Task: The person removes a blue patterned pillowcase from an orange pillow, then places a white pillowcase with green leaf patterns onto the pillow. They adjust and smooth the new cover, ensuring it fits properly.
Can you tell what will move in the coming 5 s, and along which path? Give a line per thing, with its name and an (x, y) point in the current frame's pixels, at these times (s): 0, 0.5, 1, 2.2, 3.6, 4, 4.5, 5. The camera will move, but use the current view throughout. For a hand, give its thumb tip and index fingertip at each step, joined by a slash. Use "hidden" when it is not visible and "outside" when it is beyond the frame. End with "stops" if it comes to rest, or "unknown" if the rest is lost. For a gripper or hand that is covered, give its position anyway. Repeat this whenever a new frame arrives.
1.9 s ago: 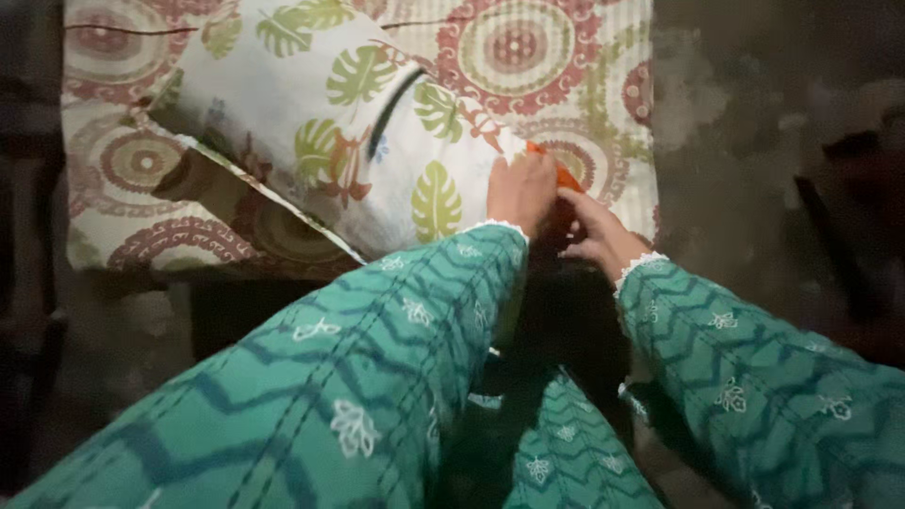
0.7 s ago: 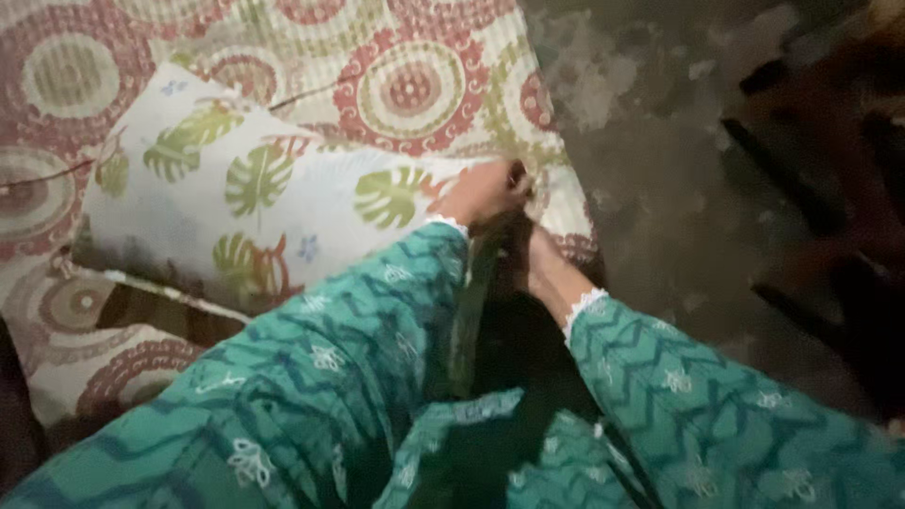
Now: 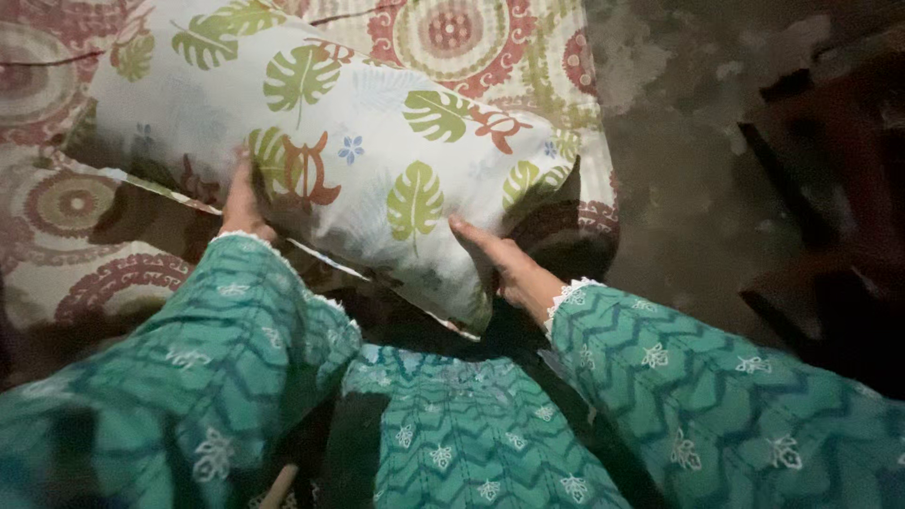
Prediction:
pillow in white leaf-patterned pillowcase: (337, 158) (309, 170) (253, 274) (305, 183) (266, 264) (279, 273) (270, 249) (314, 241)
left hand: (240, 154)/(247, 177) (264, 189)/(277, 181) (168, 245)/(181, 237) (140, 261)/(129, 231) (236, 309)/(232, 293) (229, 301)/(201, 290) (278, 222)/(239, 179) (306, 208)/(276, 174)
right hand: (455, 223)/(446, 235) (495, 226)/(485, 228) (505, 183)/(490, 192) (489, 220)/(546, 234) (372, 239)/(362, 236) (330, 235)/(364, 224) (304, 197)/(338, 151) (516, 165)/(507, 182)

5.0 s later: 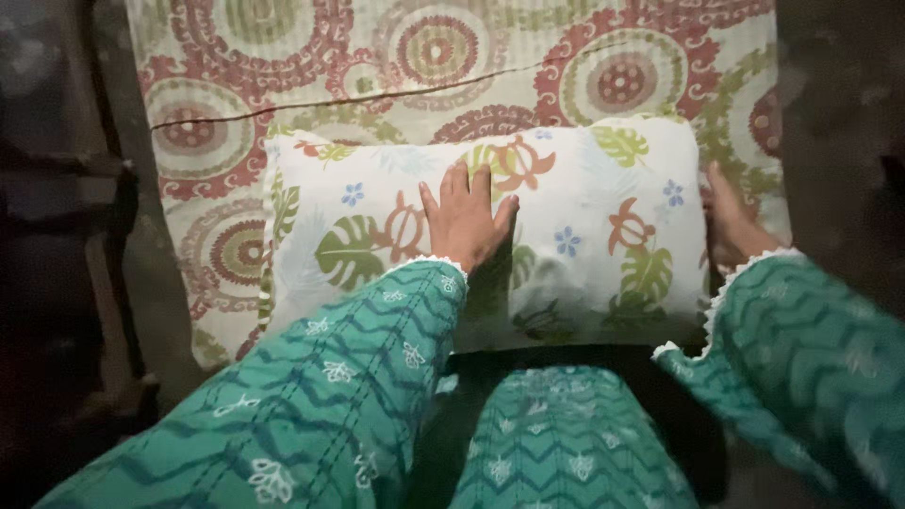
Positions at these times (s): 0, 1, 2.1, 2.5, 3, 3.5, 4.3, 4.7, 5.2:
pillow in white leaf-patterned pillowcase: (488, 233) (474, 226) (481, 215) (476, 216) (472, 202) (487, 197) (463, 216) (472, 221) (498, 208)
left hand: (513, 200)/(483, 167) (681, 131)/(667, 130) (647, 287)/(619, 283) (644, 282)/(620, 296) (621, 266)/(626, 274) (706, 265)/(700, 286) (651, 285)/(654, 299) (677, 300)/(671, 312) (614, 206)/(596, 160)
right hand: (702, 169)/(678, 186) (618, 233)/(609, 205) (669, 250)/(651, 280) (705, 221)/(677, 260) (668, 231)/(650, 200) (645, 233)/(620, 213) (675, 261)/(657, 266) (690, 299)/(698, 289) (650, 202)/(678, 198)

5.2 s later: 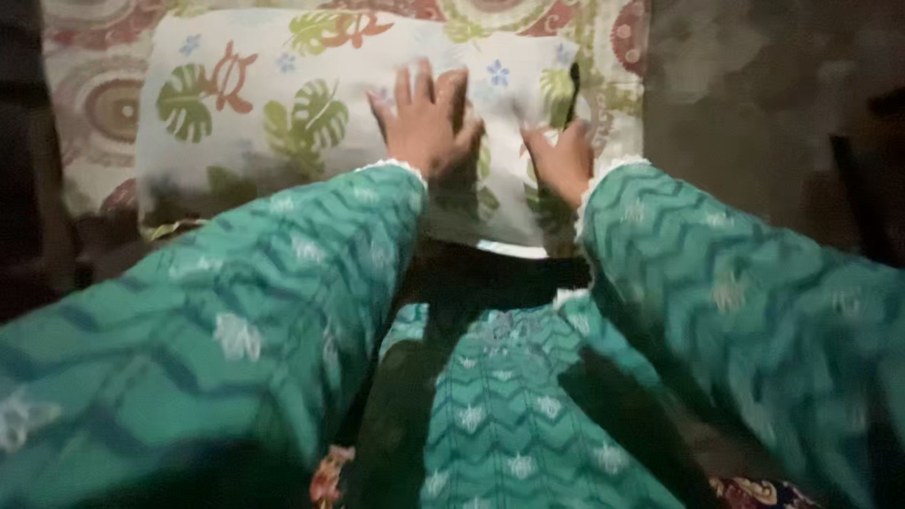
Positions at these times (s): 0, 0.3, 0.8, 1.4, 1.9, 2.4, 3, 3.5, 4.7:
pillow in white leaf-patterned pillowcase: (361, 124) (333, 104) (399, 123) (388, 135) (358, 121) (357, 118) (367, 144) (360, 146) (344, 110)
left hand: (477, 128)/(462, 75) (533, 197)/(529, 135) (424, 17)/outside (148, 78)/(128, 102) (117, 88)/(147, 129) (160, 55)/(133, 55) (303, 26)/(273, 25) (282, 34)/(254, 37) (464, 85)/(443, 38)
right hand: (524, 131)/(560, 131) (541, 189)/(557, 191) (443, 40)/outside (358, 32)/(403, 40) (347, 34)/(391, 46) (369, 20)/(400, 20) (554, 53)/(547, 81) (549, 59)/(538, 79) (542, 137)/(556, 120)

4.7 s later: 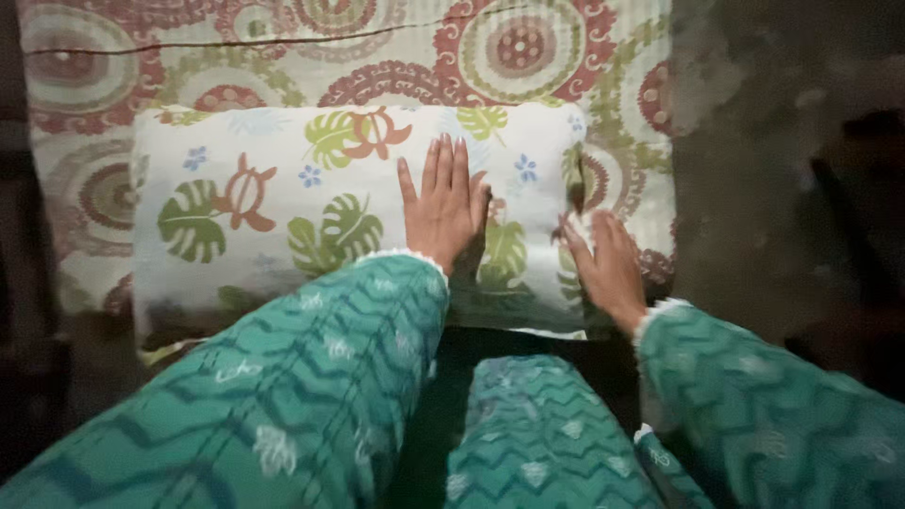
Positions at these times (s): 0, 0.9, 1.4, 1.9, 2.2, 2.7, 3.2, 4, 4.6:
pillow in white leaf-patterned pillowcase: (361, 219) (373, 212) (396, 195) (431, 240) (438, 224) (370, 221) (323, 200) (328, 198) (399, 187)
left hand: (482, 189)/(459, 144) (307, 153)/(276, 115) (249, 171)/(233, 139) (233, 175)/(217, 153) (244, 191)/(243, 184) (293, 179)/(288, 148) (394, 173)/(379, 121) (400, 156)/(385, 102) (325, 160)/(292, 115)
right hand: (565, 234)/(578, 211) (408, 156)/(429, 125) (272, 173)/(274, 137) (241, 187)/(253, 185) (248, 191)/(268, 192) (307, 171)/(327, 166) (406, 175)/(423, 117) (407, 150)/(427, 102) (319, 161)/(320, 119)

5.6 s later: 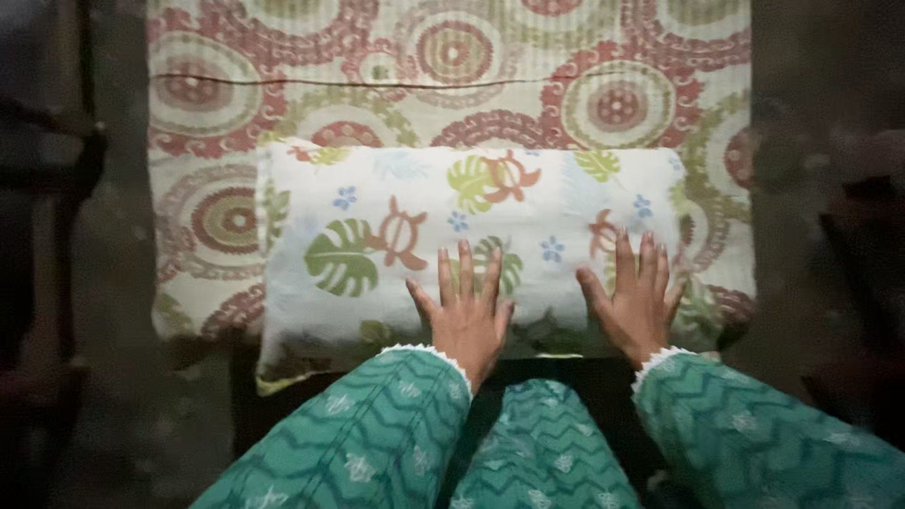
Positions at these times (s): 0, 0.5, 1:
left hand: (508, 305)/(493, 252) (524, 292)/(486, 248) (476, 277)/(408, 244)
right hand: (581, 281)/(624, 238) (573, 285)/(595, 257) (508, 286)/(524, 243)

